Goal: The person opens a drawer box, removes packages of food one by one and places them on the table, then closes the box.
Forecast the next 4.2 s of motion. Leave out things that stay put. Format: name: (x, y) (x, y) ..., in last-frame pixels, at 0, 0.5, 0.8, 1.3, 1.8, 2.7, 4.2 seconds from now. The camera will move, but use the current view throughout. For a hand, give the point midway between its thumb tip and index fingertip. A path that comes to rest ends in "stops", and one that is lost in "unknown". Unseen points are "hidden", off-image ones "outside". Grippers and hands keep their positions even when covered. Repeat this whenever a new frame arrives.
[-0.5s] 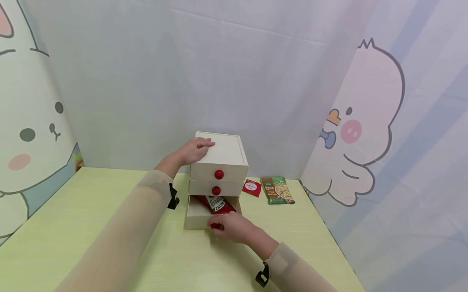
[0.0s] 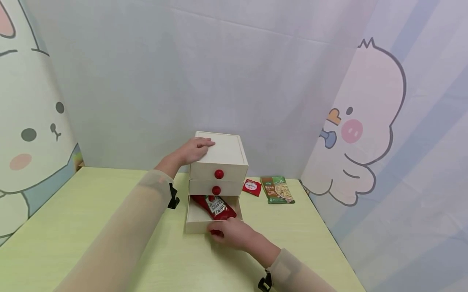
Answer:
white drawer with red knob: (210, 218) (210, 222) (211, 225) (211, 227) stops
right hand: (209, 241) (209, 249) (209, 254) (210, 258) (210, 260) (208, 263) (213, 220)

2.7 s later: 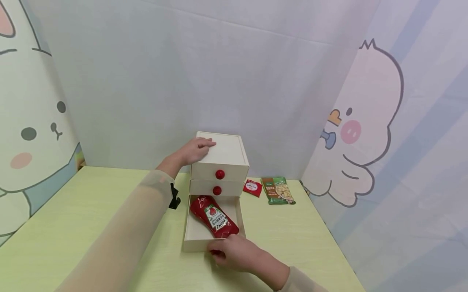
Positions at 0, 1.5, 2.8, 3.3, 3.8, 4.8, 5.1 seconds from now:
red ketchup pouch: (215, 217) (215, 217) (215, 218) (215, 217) (217, 216) (244, 216) (255, 217)
right hand: (209, 264) (214, 220) (211, 229) (211, 224) (215, 222) (241, 220) (253, 222)

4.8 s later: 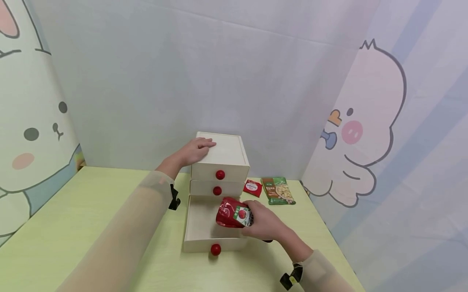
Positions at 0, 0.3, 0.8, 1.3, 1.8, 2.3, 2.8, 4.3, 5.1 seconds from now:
red ketchup pouch: (244, 217) (254, 217) (268, 213) (265, 213) (262, 211) (263, 211) stops
right hand: (241, 221) (253, 222) (267, 216) (266, 215) (264, 213) (263, 212) (255, 205) (209, 262) (209, 254)

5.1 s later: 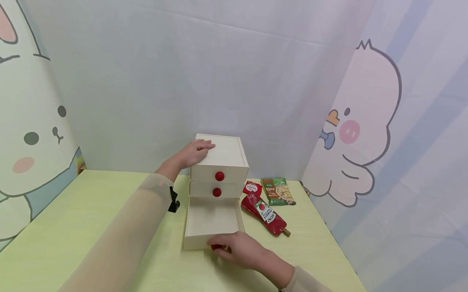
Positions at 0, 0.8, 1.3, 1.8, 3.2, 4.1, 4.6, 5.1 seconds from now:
white drawer with red knob: (213, 227) (213, 221) (213, 218) (212, 216) (212, 211) (212, 207) stops
right hand: (210, 255) (210, 243) (209, 238) (208, 232) (207, 224) (208, 217) (208, 213) (208, 211)

